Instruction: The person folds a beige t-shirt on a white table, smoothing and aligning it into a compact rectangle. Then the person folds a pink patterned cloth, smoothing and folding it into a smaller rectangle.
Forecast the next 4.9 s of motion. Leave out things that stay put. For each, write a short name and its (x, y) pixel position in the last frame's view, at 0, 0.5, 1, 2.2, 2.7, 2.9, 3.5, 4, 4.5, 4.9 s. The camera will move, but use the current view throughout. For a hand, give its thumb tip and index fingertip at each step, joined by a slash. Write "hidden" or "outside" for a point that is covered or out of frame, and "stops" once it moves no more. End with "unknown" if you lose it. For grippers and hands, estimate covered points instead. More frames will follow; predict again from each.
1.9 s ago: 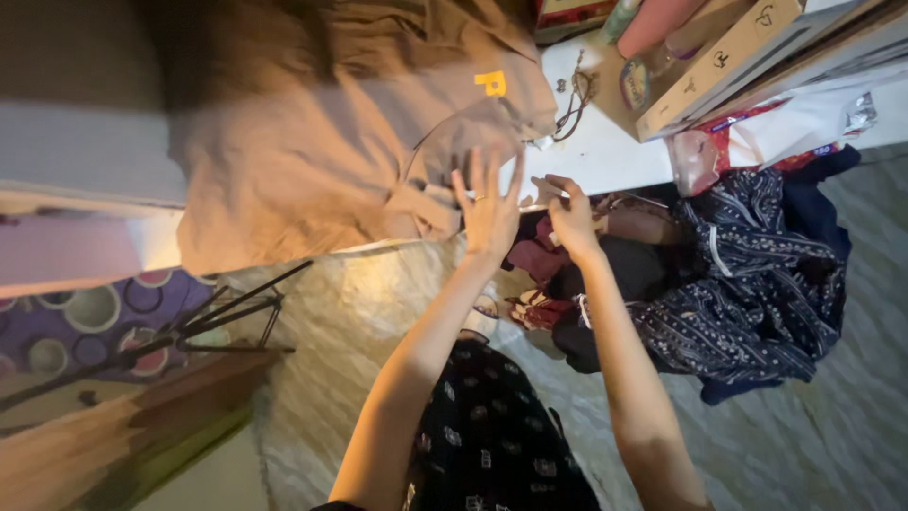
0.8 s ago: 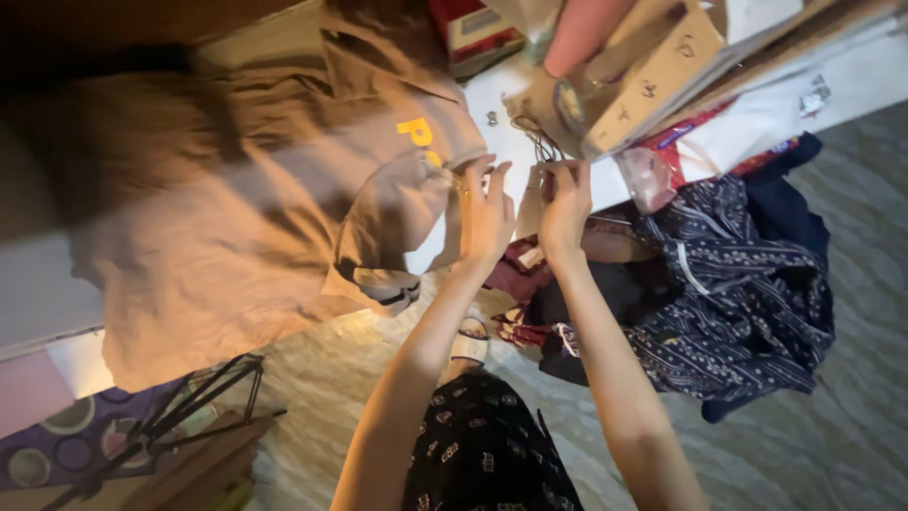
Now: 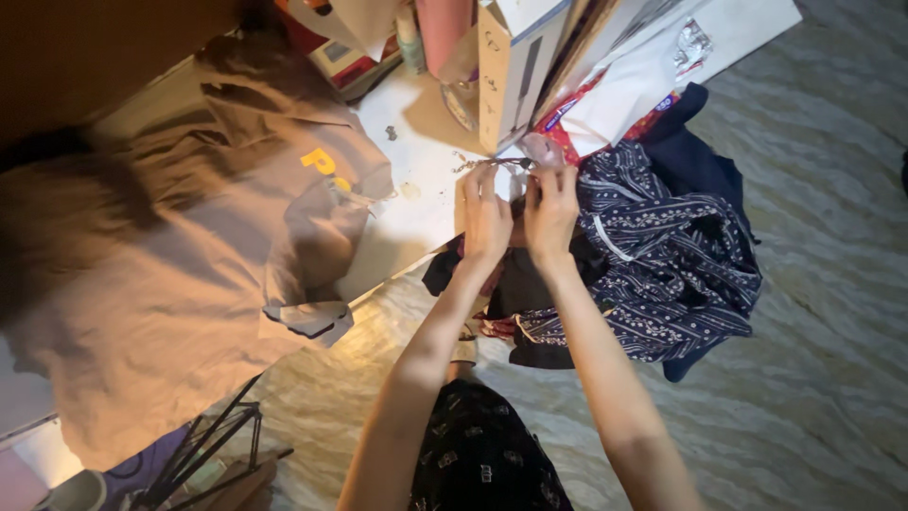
beige t-shirt with yellow lettering: (191, 263) (191, 263) (191, 263) (200, 259) (234, 241) (241, 230) (245, 227) (213, 266) (217, 282) (250, 243)
black cord necklace: (499, 163) (506, 160) (488, 145) stops
left hand: (495, 198)/(494, 165) (428, 169)/(421, 131) (429, 168)/(415, 131) (360, 315)/(353, 291) (314, 308)/(325, 296) (314, 301)/(326, 290) (295, 323)/(299, 317) (211, 375)/(214, 363) (104, 384)/(103, 379) (190, 348)/(151, 359)
right hand: (534, 181)/(536, 174) (518, 198)/(513, 173) (515, 201)/(512, 175) (376, 252)/(375, 249) (421, 262)/(420, 251) (414, 269)/(423, 259) (412, 242)/(418, 240) (482, 221)/(487, 191) (460, 165)/(447, 147) (446, 195)/(447, 177)

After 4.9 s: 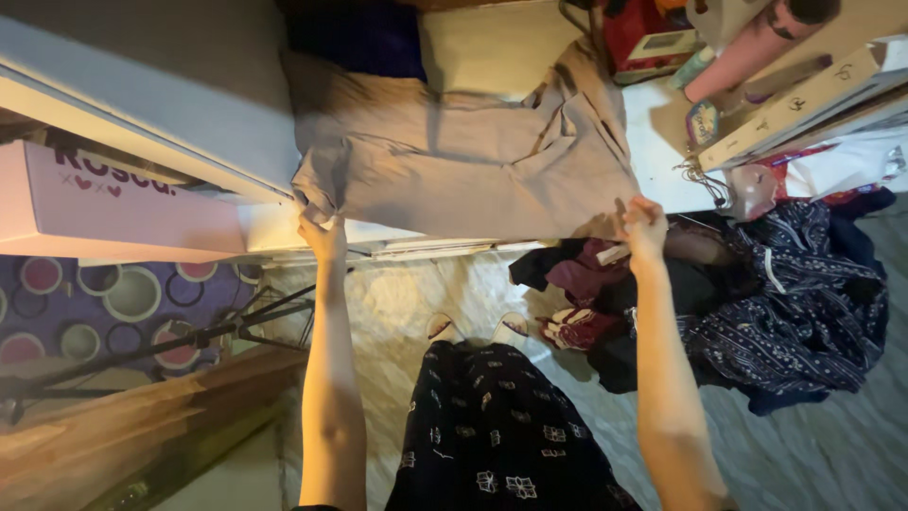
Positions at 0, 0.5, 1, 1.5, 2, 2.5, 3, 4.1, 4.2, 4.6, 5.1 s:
beige t-shirt with yellow lettering: (468, 156) (477, 158) (473, 155) (478, 227) (535, 243) (595, 245) (561, 241) (651, 221) (664, 227) (630, 255) (634, 257)
left hand: (340, 212)/(305, 201) (362, 209)/(309, 192) (295, 192)/(285, 190) (314, 201)/(281, 185) (545, 249)/(533, 224) (575, 283)/(577, 232) (498, 223)/(497, 206) (478, 279)/(466, 273) (470, 274)/(467, 270) (375, 274)/(421, 262) (415, 332)/(426, 302)
right hand: (630, 210)/(637, 198) (628, 224)/(657, 209) (671, 199)/(682, 196) (653, 191)/(654, 166) (648, 223)/(618, 217) (645, 218)/(612, 210) (675, 232)/(658, 219) (824, 183)/(786, 159) (867, 167)/(842, 142) outside outside

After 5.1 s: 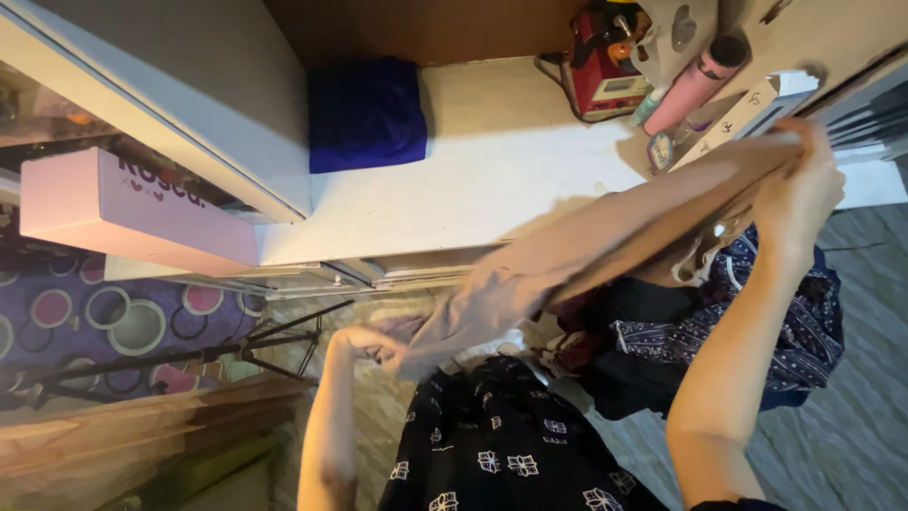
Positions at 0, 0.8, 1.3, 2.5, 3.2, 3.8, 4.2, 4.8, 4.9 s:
beige t-shirt with yellow lettering: (582, 248) (504, 246) (470, 164) (462, 206) (465, 207) (461, 197) stops
left hand: (403, 337)/(414, 314) (268, 252)/(285, 226) (253, 136)/(249, 117) (313, 242)/(281, 231) (315, 254)/(304, 254) (308, 255)/(286, 211) (290, 237)/(297, 217) (280, 245)/(280, 240) (281, 229)/(281, 230)
right hand: (794, 181)/(776, 143) (695, 242)/(698, 214) (700, 115)/(703, 110) (528, 244)/(516, 236) (553, 236)/(543, 224) (555, 243)/(555, 232) (576, 221)/(583, 216) (609, 237)/(604, 218) (611, 218)/(617, 210)

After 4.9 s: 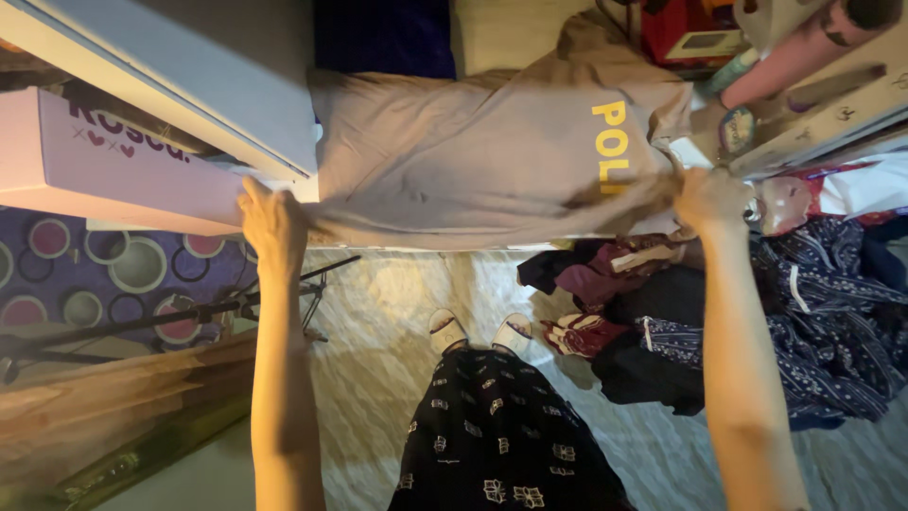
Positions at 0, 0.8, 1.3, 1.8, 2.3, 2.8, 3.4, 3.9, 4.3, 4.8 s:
beige t-shirt with yellow lettering: (497, 156) (507, 164) (501, 156) (509, 161) (487, 174) (505, 178) (513, 166) (513, 146) (506, 135) (495, 148)
left hand: (287, 196)/(287, 197) (281, 243)/(272, 240) (341, 182)/(296, 158) (418, 239)/(399, 204) (564, 270)/(583, 218) (556, 280)/(591, 231) (621, 144)/(627, 122) (631, 111)/(628, 85) (589, 136)/(580, 122) (619, 138)/(605, 126)
right hand: (678, 188)/(686, 177) (707, 256)/(717, 244) (658, 186)/(707, 156) (615, 258)/(617, 233) (684, 231)/(686, 226) (682, 248)/(695, 252) (678, 242)/(699, 232) (709, 231)/(716, 229) (628, 186)/(650, 157) (616, 189)/(646, 160)

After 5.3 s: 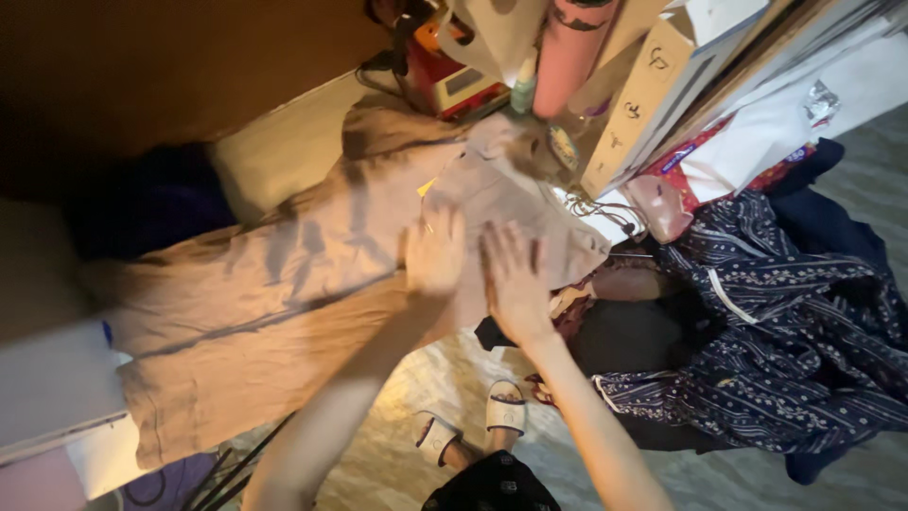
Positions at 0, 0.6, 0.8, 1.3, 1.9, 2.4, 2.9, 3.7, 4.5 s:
left hand: (452, 224)/(445, 198) (453, 216)/(440, 206) (465, 217)/(451, 207) (474, 268)/(478, 245) (456, 220)/(440, 204) (440, 209)/(418, 192) (473, 234)/(465, 190) (467, 173)/(477, 152) (468, 319)/(415, 290)
right hand: (489, 270)/(489, 231) (507, 263)/(518, 218) (504, 261)/(512, 218) (503, 262)/(510, 217) (505, 259)/(511, 215) (503, 262)/(511, 217) (542, 265)/(552, 218) (575, 249)/(568, 246) (564, 251)/(581, 232)

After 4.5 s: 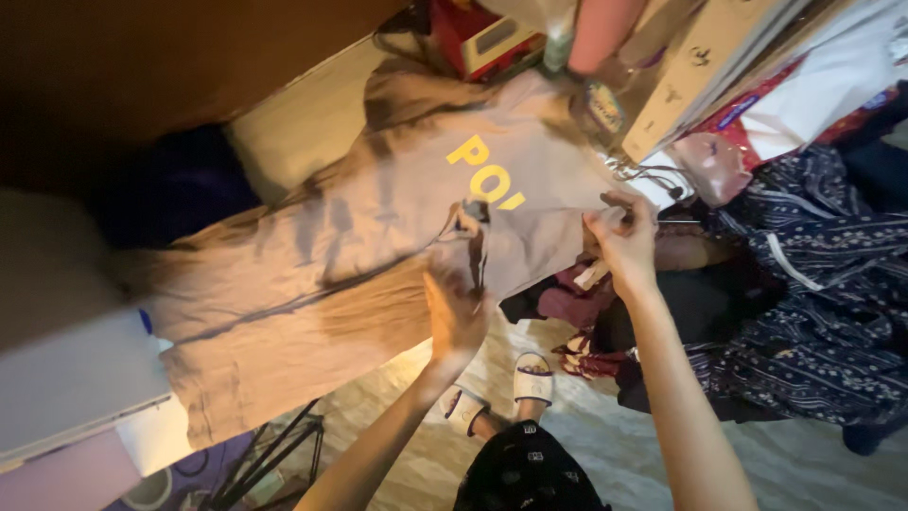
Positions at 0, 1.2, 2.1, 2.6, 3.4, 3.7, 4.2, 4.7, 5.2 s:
left hand: (493, 287)/(438, 258) (475, 263)/(425, 209) (423, 305)/(388, 276) (268, 375)/(225, 370) (301, 355)/(263, 335) (304, 352)/(263, 332) (409, 310)/(376, 278) (416, 273)/(382, 233) (448, 173)/(434, 130)
right hand: (591, 215)/(609, 194) (576, 240)/(588, 205) (416, 316)/(406, 275) (413, 321)/(402, 282) (366, 320)/(352, 282) (386, 304)/(379, 265) (444, 280)/(457, 234) (475, 258)/(475, 215) (463, 255)/(463, 215)

